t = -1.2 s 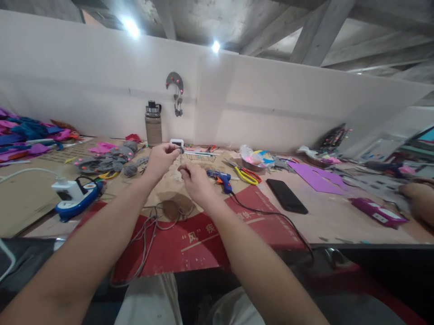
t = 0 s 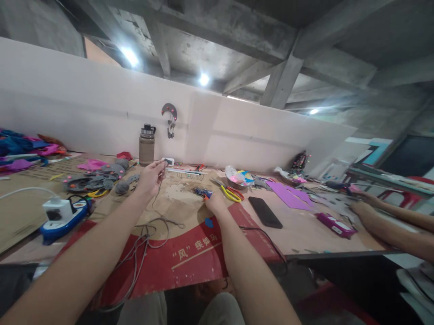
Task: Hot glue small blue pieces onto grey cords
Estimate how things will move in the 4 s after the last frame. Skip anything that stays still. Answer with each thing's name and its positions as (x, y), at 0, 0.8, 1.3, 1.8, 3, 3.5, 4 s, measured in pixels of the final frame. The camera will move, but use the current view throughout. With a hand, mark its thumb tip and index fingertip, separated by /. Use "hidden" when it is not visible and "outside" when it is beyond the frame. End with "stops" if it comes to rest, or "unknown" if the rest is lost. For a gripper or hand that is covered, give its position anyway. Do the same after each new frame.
blue hot glue gun: (203, 193) (201, 175) (199, 177) (196, 177) (196, 178) (202, 189) (208, 197)
grey cord with small blue-grey end piece: (166, 162) (173, 171) (175, 173) (176, 174) (175, 173) (173, 170) (178, 172)
left hand: (167, 163)/(166, 162) (173, 171)/(171, 173) (175, 173)/(174, 174) (178, 174)/(175, 175) (177, 174)/(174, 175) (174, 171)/(172, 170) (176, 172)/(177, 170)
right hand: (207, 200)/(207, 198) (197, 187)/(199, 182) (196, 188)/(199, 176) (195, 188)/(198, 176) (195, 189)/(199, 178) (204, 192)/(206, 192) (178, 174)/(183, 171)

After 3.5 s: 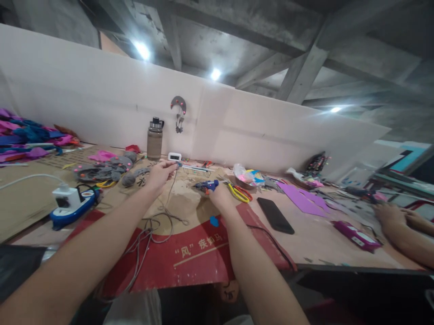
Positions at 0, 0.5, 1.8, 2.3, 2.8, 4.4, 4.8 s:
blue hot glue gun: (208, 186) (218, 194) stops
grey cord with small blue-grey end piece: (179, 164) (184, 166) (187, 169) (196, 171) (192, 173) (190, 170) (193, 172)
left hand: (180, 165)/(178, 164) (182, 166)/(183, 164) (188, 169)/(188, 169) (193, 174)/(194, 171) (192, 174)/(191, 176) (191, 171)/(190, 171) (194, 174)/(194, 173)
right hand: (210, 188)/(212, 189) (184, 168)/(189, 166) (191, 168)/(188, 169) (201, 173)/(200, 175) (194, 175)/(194, 178) (192, 174)/(191, 177) unknown

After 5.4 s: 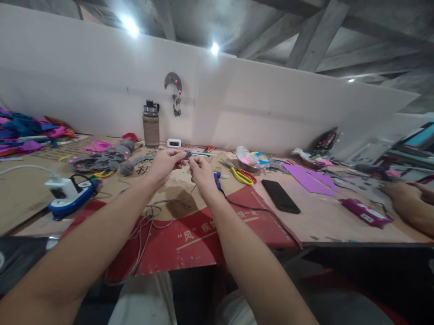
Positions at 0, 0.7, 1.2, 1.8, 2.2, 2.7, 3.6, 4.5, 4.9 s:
blue hot glue gun: (217, 179) (207, 175) (209, 151) (200, 155) (198, 155) (198, 156) (205, 175) (215, 181) hidden
grey cord with small blue-grey end piece: (188, 155) (179, 148) (177, 147) (176, 148) (178, 149) (177, 148) (179, 147) (187, 151) (188, 152)
left hand: (188, 153)/(187, 155) (180, 147)/(179, 149) (176, 146)/(175, 149) (176, 147)/(175, 149) (178, 148)/(177, 152) (177, 147)/(176, 151) (179, 148)/(178, 150) (185, 150)/(187, 151) (187, 151)/(187, 153)

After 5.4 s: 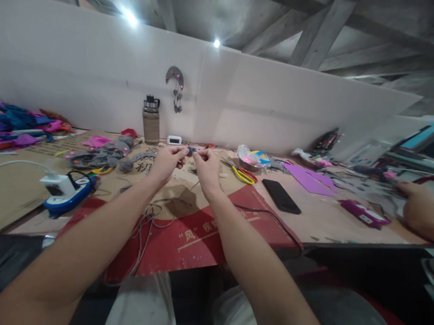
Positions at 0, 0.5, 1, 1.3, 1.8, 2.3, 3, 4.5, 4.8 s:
left hand: (191, 150)/(192, 152) (192, 153)/(195, 154) (191, 159)/(196, 157) (189, 155)/(191, 156) (191, 153)/(191, 154) (192, 154)/(191, 157) (192, 156)/(192, 156) (195, 155)/(195, 153) (191, 152)/(190, 153)

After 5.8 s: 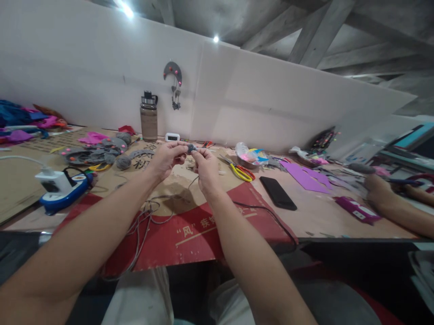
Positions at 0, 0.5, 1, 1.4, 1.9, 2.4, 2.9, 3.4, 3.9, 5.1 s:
grey cord with small blue-grey end piece: (191, 149) (192, 153) (189, 153) (190, 152) (191, 155) (192, 159) (189, 153) (193, 157) (191, 160) (186, 150)
left hand: (190, 149)/(191, 147) (190, 150)/(191, 152) (188, 152)/(186, 155) (189, 152)/(186, 154) (190, 155)/(189, 157) (191, 160)/(191, 159) (188, 155)/(187, 159) (191, 157)/(192, 158) (192, 161)/(190, 163) (188, 151)/(185, 151)
right hand: (192, 150)/(195, 153) (193, 154)/(196, 157) (191, 155)/(190, 156) (194, 153)/(193, 154) (194, 155)/(193, 157) (192, 159)/(193, 161) (195, 153)/(193, 155) (197, 155)/(197, 160) (194, 157)/(194, 159) (188, 157)/(186, 160)

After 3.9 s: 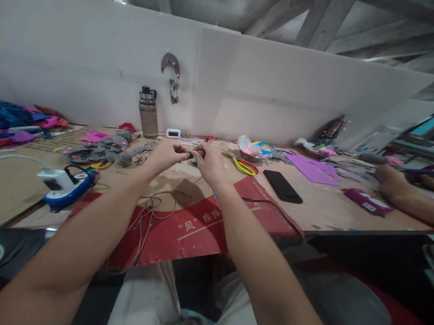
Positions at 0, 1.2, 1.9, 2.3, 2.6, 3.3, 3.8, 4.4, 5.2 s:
blue hot glue gun: (195, 164) (195, 164) (205, 166) (216, 145) (206, 140) (198, 143) stops
grey cord with small blue-grey end piece: (191, 154) (186, 144) (180, 137) (173, 137) stops
left hand: (192, 156)/(190, 158) (187, 146)/(185, 146) (183, 139)/(180, 140) (177, 136)/(174, 139) (175, 136)/(172, 140) (178, 137)/(173, 141) (177, 137)/(173, 140) (174, 136)/(171, 139) (173, 135)/(171, 138)
right hand: (193, 151)/(194, 153) (188, 152)/(185, 155) (208, 174)/(208, 173) (211, 155)/(210, 152) (200, 152)/(197, 149) (194, 157)/(194, 150) stops

